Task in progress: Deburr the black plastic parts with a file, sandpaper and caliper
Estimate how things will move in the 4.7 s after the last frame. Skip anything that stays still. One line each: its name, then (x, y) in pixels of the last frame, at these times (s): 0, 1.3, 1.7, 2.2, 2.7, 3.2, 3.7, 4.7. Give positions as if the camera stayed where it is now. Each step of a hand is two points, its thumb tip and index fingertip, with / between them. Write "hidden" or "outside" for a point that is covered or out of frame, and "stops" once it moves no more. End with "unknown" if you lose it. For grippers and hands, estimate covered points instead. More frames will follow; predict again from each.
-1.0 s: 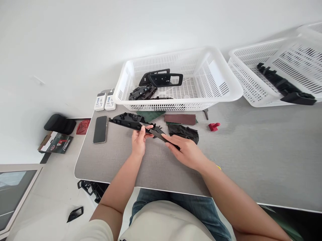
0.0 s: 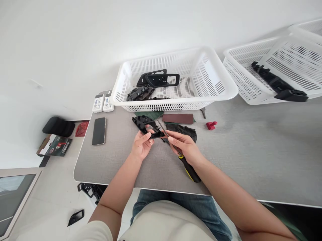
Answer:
black plastic trim part: (147, 126) (133, 123) (131, 121) (139, 121) (148, 125) (147, 124) (149, 122) (151, 124)
flat file with black and yellow handle: (179, 153) (174, 160) (176, 161) (179, 157) (179, 158) (178, 159) (181, 154) (194, 171)
left hand: (150, 132)/(148, 126) (144, 127)/(146, 129) (144, 128)/(144, 128) (142, 126)/(145, 127) (150, 131)/(149, 125) (152, 134)/(148, 126) (153, 134)/(150, 128) (156, 136)/(153, 129)
right hand: (167, 137)/(160, 130) (162, 146)/(154, 135) (162, 146)/(154, 136) (167, 141)/(160, 130) (165, 138)/(159, 127) (164, 141)/(158, 130) (168, 146)/(159, 133) (177, 159)/(166, 145)

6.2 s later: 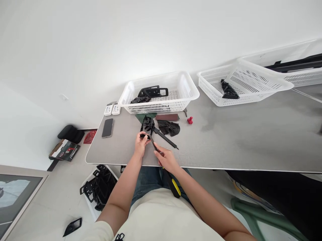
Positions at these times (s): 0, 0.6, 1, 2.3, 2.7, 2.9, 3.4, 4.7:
black plastic trim part: (147, 126) (146, 126) (144, 128) (145, 130) (148, 131) (148, 132) (145, 132) (135, 133)
flat file with black and yellow handle: (165, 166) (168, 166) (171, 162) (172, 148) stops
left hand: (147, 135)/(144, 134) (147, 135)/(142, 134) (143, 136)/(136, 134) (142, 137)/(134, 136) (139, 140)/(134, 134) (136, 137)/(133, 133) (149, 131)/(148, 134) (141, 133)/(146, 133)
right hand: (154, 151)/(152, 143) (156, 151)/(154, 143) (156, 146)/(152, 139) (159, 134)/(156, 131) (162, 131)/(159, 125) (163, 130)/(158, 126) (161, 134)/(156, 128) (159, 142)/(152, 137)

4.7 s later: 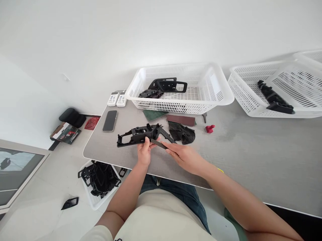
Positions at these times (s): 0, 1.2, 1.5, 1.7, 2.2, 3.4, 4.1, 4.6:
black plastic trim part: (140, 135) (147, 136) (145, 135) (145, 136) (144, 136) (149, 131) stops
flat file with black and yellow handle: (185, 159) (186, 156) (185, 152) (185, 154) (192, 159) (181, 160) (181, 169) (186, 171)
left hand: (148, 137)/(153, 136) (157, 138)/(156, 138) (156, 137)/(154, 136) (157, 138)/(155, 138) (155, 138)/(154, 138) (155, 136)/(150, 136) (151, 133)/(152, 134) (152, 135)/(153, 136)
right hand: (168, 150)/(160, 142) (167, 143)/(162, 138) (170, 145)/(164, 138) (170, 146)/(163, 140) (171, 149)/(164, 143) (166, 139)/(160, 134) (163, 152)/(158, 142) (166, 150)/(160, 142)

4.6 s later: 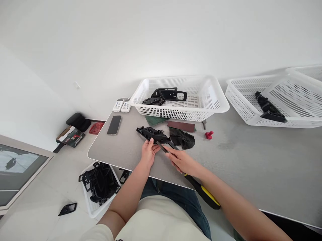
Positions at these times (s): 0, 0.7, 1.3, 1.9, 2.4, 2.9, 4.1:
black plastic trim part: (152, 135) (155, 137) (157, 139) (158, 140) (148, 132) stops
flat file with black and yellow handle: (185, 174) (187, 166) (182, 160) (181, 163) (179, 163) (180, 165) (182, 162)
left hand: (154, 138)/(154, 140) (152, 138)/(148, 134) (159, 149)/(150, 134) (156, 139)/(149, 136) (146, 134)/(146, 136) (147, 136)/(146, 137) (153, 136)/(147, 135)
right hand: (166, 153)/(161, 145) (170, 144)/(166, 138) (168, 137)/(164, 131) (164, 141)/(161, 133) (162, 151)/(156, 142) (164, 152)/(156, 144) (165, 150)/(159, 141)

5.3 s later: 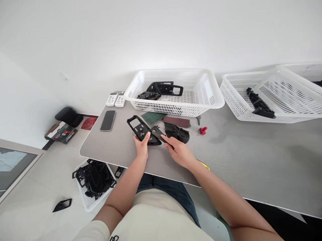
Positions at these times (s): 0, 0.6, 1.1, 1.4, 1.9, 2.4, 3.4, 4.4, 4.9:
black plastic trim part: (143, 131) (141, 130) (142, 131) (143, 130) (146, 131) (146, 130) (149, 122) (156, 128) (155, 127)
flat file with black and yellow handle: (180, 151) (177, 150) (180, 150) (184, 152) (200, 147) (208, 147) stops
crumpled black sandpaper: (178, 133) (178, 133) (178, 133) (178, 133) (178, 133) (178, 133) (177, 130) (181, 121) (177, 123)
left hand: (149, 132)/(141, 134) (146, 132)/(139, 134) (146, 132)/(140, 134) (150, 133)/(140, 134) (148, 132)/(142, 132) (147, 131)/(142, 131) (147, 123)/(145, 121) (155, 129)/(152, 126) (153, 125)/(151, 125)
right hand: (166, 143)/(160, 135) (165, 146)/(158, 138) (166, 145)/(159, 136) (171, 141)/(166, 133) (187, 133)/(185, 126) (197, 134)/(195, 129) (169, 132)/(167, 127) (182, 126)/(178, 125) (181, 124)/(177, 117)

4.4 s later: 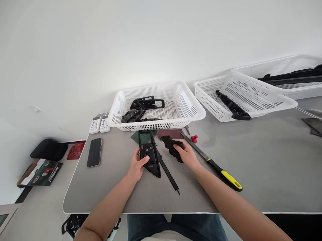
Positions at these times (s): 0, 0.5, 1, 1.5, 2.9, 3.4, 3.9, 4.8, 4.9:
black plastic trim part: (149, 153) (147, 152) (146, 152) (147, 153) (153, 181) (150, 186) (153, 184) stops
crumpled black sandpaper: (174, 148) (170, 155) stops
reddish-brown sandpaper: (170, 134) (167, 133) (166, 133) (163, 159) (164, 164) (164, 168) (167, 169) stops
left hand: (148, 156)/(144, 150) (145, 152)/(143, 150) (143, 151)/(141, 149) (146, 153)/(142, 150) (148, 154)/(147, 152) (152, 155)/(148, 157) (154, 160)/(150, 156) (156, 161)/(151, 158) (157, 161)/(150, 158)
right hand: (174, 143)/(170, 142) (172, 139)/(166, 132) (166, 136)/(163, 129) (161, 151)/(160, 136) (155, 156)/(155, 158) (154, 161)/(156, 162) (155, 160)/(159, 163) (157, 160)/(162, 164) (157, 161)/(162, 164)

